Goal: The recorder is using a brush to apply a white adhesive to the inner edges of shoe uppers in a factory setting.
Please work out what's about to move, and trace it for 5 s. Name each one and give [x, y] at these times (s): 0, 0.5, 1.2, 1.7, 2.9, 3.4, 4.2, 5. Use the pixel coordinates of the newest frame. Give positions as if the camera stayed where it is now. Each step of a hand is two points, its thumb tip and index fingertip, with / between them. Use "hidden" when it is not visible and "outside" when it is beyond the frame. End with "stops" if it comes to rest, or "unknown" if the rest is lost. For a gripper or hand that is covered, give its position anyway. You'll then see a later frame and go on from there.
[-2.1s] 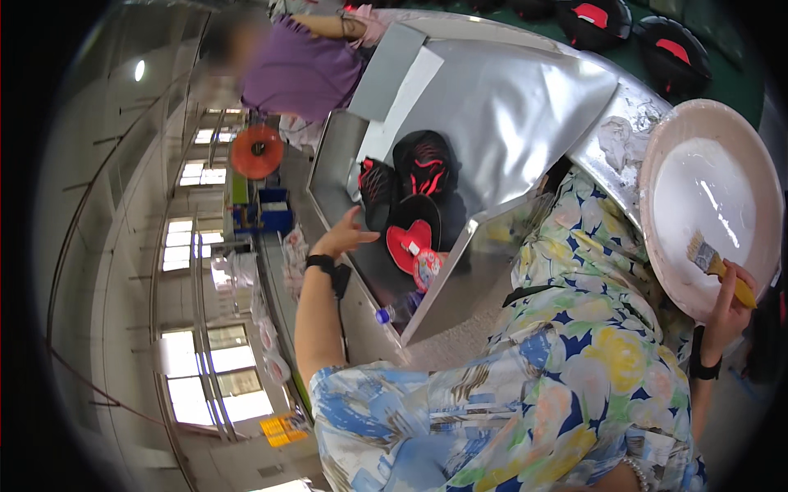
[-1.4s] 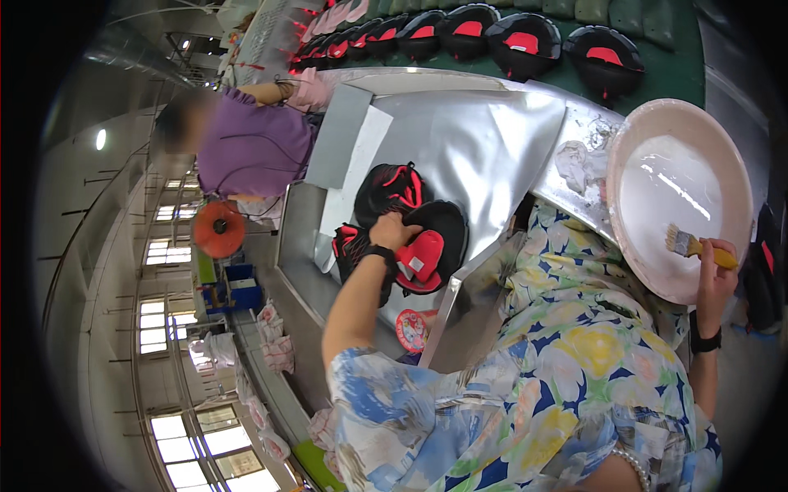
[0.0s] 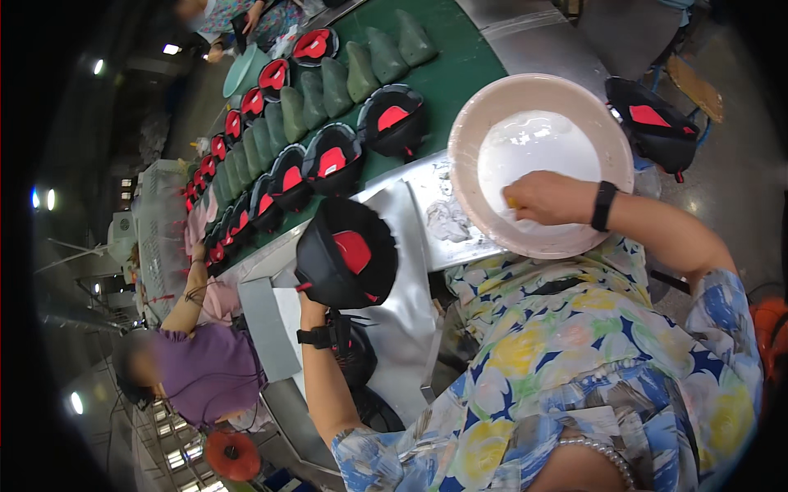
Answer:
yellow-handled glue brush: [511, 199] [504, 98] [519, 153] [523, 133] [528, 99] [549, 120] [539, 82] [593, 151]
black shoe upper with red lining: [347, 252] [414, 211] [428, 146] [451, 220] [472, 210] [442, 183] [458, 159] [421, 111]
left hand: [332, 249]/[320, 225] [385, 183]/[371, 155] [413, 158]/[380, 131] [411, 194]/[414, 172] [429, 178]/[425, 161] [392, 153]/[390, 145] [406, 152]/[395, 146] [426, 134]/[404, 122]
right hand: [517, 214]/[520, 201] [505, 106]/[509, 94] [512, 138]/[518, 141] [525, 152]/[525, 131] [529, 110]/[529, 102] [541, 127]/[545, 115] [536, 81]/[546, 78] [600, 136]/[604, 136]

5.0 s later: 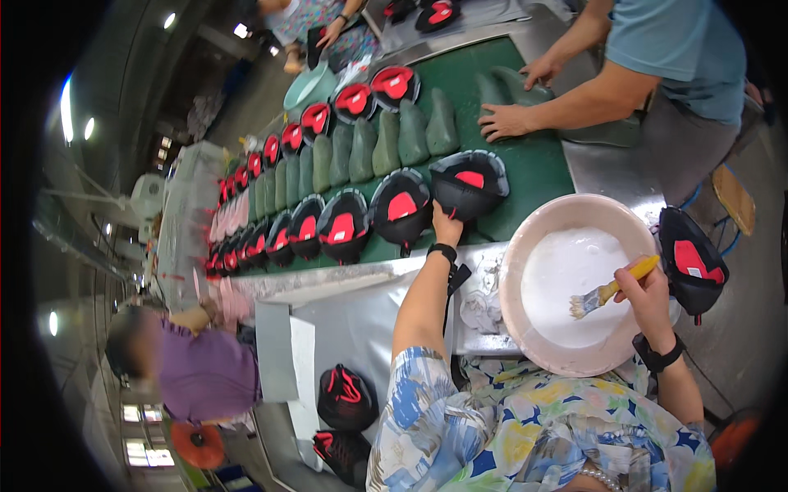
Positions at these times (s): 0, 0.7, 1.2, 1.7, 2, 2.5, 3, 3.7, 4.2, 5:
yellow-handled glue brush: [612, 287] [602, 291] [577, 263] [605, 242] [621, 223] [591, 260] [614, 273] [587, 247] [616, 241] [625, 270]
black shoe upper with red lining: [347, 397] [350, 376] [337, 308] [524, 330] [631, 321] [573, 270] [540, 326] [573, 334] [574, 324] [522, 250]
left hand: [469, 206]/[451, 188] [366, 360]/[340, 349] [299, 308]/[293, 289] [428, 260]/[427, 230] [476, 236]/[475, 209] [452, 247]/[438, 215] [475, 282]/[477, 262] [516, 291]/[519, 273] [511, 273]/[508, 256] [458, 225]/[446, 204]
right hand: [624, 274]/[628, 274] [608, 274]/[609, 275] [570, 271]/[579, 263] [603, 253]/[608, 240] [613, 227]/[626, 217] [591, 251]/[595, 259] [605, 287]/[613, 267] [578, 261]/[585, 250] [607, 250]/[614, 238] [620, 279]/[628, 268]

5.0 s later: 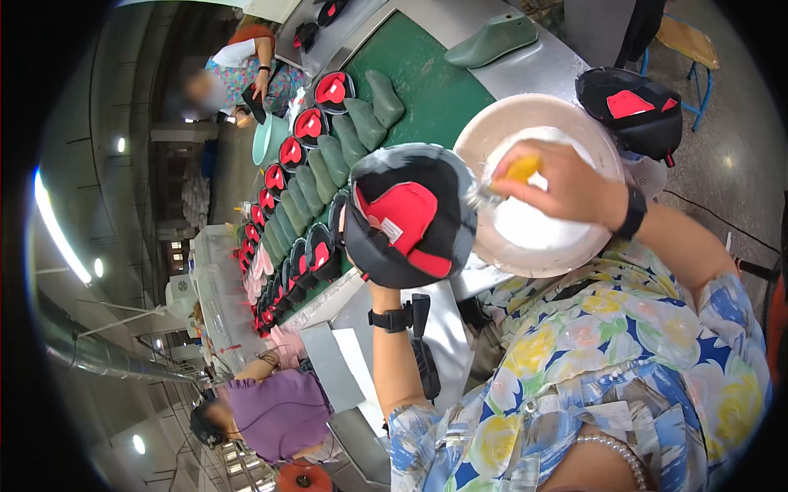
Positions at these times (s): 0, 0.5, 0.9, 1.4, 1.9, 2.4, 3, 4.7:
yellow-handled glue brush: [502, 181] [549, 154] [580, 191] [591, 181] [553, 163] [532, 187] [538, 141] [503, 210]
black shoe upper with red lining: [382, 178] [382, 178] [382, 178] [374, 197] stops
black shoe upper with red lining: [410, 215] [392, 204] [426, 149] [412, 159] stops
black shoe upper with red lining: [425, 369] [425, 369] [425, 369] [425, 369] [417, 356] [408, 306] [415, 263] [538, 229]
left hand: [374, 220]/[362, 208] [382, 232]/[366, 220] [432, 173]/[409, 166] [413, 207]/[408, 199] [402, 341]/[398, 336] [397, 298]/[389, 285] [366, 253]/[368, 234] [479, 225]/[482, 200]
right hand: [500, 192]/[506, 177] [549, 155]/[551, 148] [583, 190]/[586, 184] [598, 172]/[594, 171] [551, 162]/[554, 153] [535, 203]/[536, 191] [539, 150]/[538, 138] [514, 199]/[501, 194]

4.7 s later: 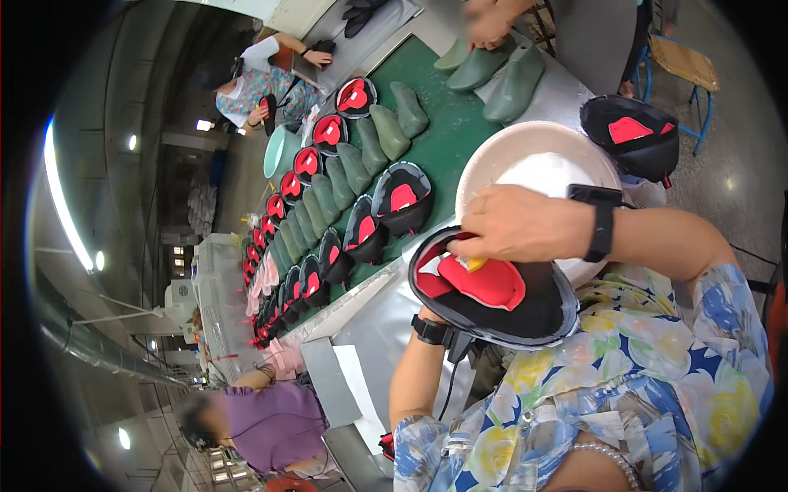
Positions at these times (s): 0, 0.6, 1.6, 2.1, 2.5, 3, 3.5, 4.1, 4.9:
yellow-handled glue brush: [474, 260] [471, 216] [508, 190] [545, 177] [587, 197] [598, 198] [608, 182] [590, 193] [551, 211]
black shoe upper with red lining: [492, 288] [480, 269] hidden hidden [422, 157] [432, 168] stops
black shoe upper with red lining: [396, 446] [396, 446] [396, 446] [396, 446] [396, 446] [396, 446] [434, 443] [431, 344] [387, 312]
black shoe upper with red lining: hidden hidden hidden hidden hidden hidden hidden [400, 377] [426, 371]
left hand: [456, 268]/[460, 244] [488, 256]/[496, 232] unknown
right hand: [485, 249]/[473, 244] [474, 236]/[473, 220] [507, 200]/[507, 186] [546, 183]/[549, 177] [589, 198]/[591, 192] [603, 193]/[601, 190] [613, 172]/[610, 169] [591, 185]/[592, 181] [555, 226]/[555, 215]

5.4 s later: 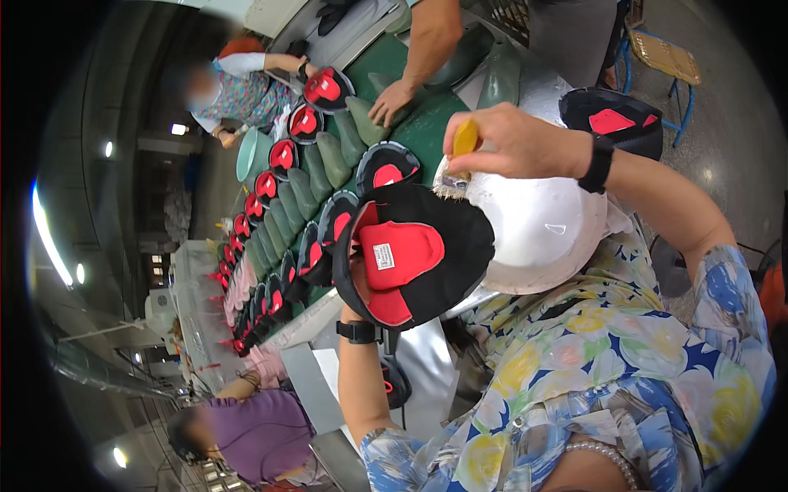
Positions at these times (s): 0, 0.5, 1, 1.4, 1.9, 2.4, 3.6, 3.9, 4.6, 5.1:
yellow-handled glue brush: [458, 159] [454, 193] [480, 178] [430, 265] [484, 178] [501, 184] [570, 192] [580, 190] [576, 183] [512, 152]
black shoe upper with red lining: [412, 256] [375, 242] [392, 221] [490, 282] [461, 250] [437, 250] [429, 154] [417, 147] stops
black shoe upper with red lining: [393, 383] [393, 383] [393, 383] [393, 383] [393, 383] [393, 383] [393, 383] [393, 383] [398, 373] [385, 282]
left hand: [337, 259]/[332, 241] [376, 261]/[350, 255] [360, 235]/[325, 229] [407, 256]/[372, 248] [396, 266]/[369, 255] [384, 270]/[367, 259] [430, 191]/[418, 183] [435, 195]/[432, 192] [402, 359]/[388, 357] [364, 300]/[352, 289]
right hand: [460, 164]/[465, 148] [454, 178]/[473, 176] [473, 180]/[480, 168] [441, 276]/[436, 266] [477, 188]/[489, 175] [496, 194]/[497, 177] [574, 189]/[576, 183] [582, 188]/[582, 183] [576, 177]/[578, 173] [509, 157]/[517, 152]

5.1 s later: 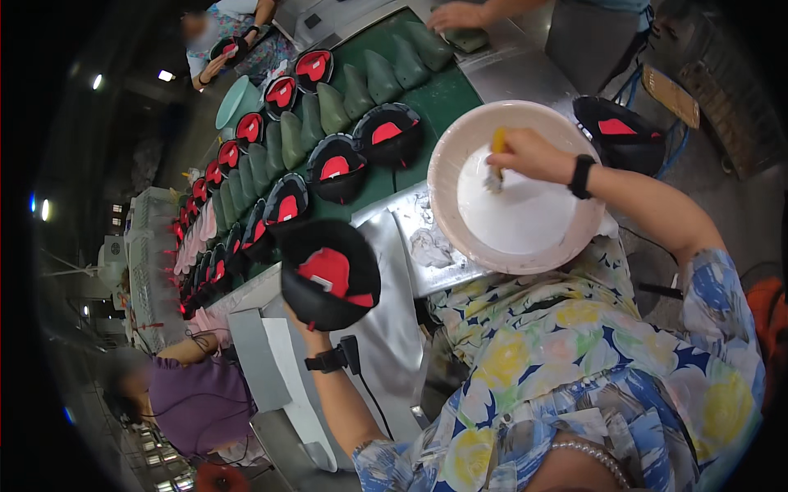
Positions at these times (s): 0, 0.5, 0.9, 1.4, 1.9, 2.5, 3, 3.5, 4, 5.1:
yellow-handled glue brush: [496, 159] [522, 153] [518, 117] [504, 175] [521, 180] [521, 133] [528, 144] [526, 139] [555, 151] [578, 186]
black shoe upper with red lining: [330, 274] [395, 253] [461, 196] [488, 160] [456, 184] [558, 211] [533, 189] [518, 212] [475, 214] [429, 111]
left hand: [310, 286]/[299, 272] [314, 258]/[298, 241] [343, 206]/[326, 184] [383, 202]/[358, 176] [379, 218]/[354, 193] [466, 222]/[491, 219] [442, 209]/[472, 210] [402, 209]/[424, 203] [371, 225]/[390, 215] [385, 156]/[381, 151]
right hand: [492, 163]/[502, 161] [520, 164]/[521, 154] [504, 129]/[519, 118] [498, 165]/[510, 170] [526, 194]/[529, 182] [520, 147]/[521, 127] [524, 161]/[529, 146] [529, 153]/[532, 139] [551, 162]/[554, 150] [580, 184]/[581, 179]

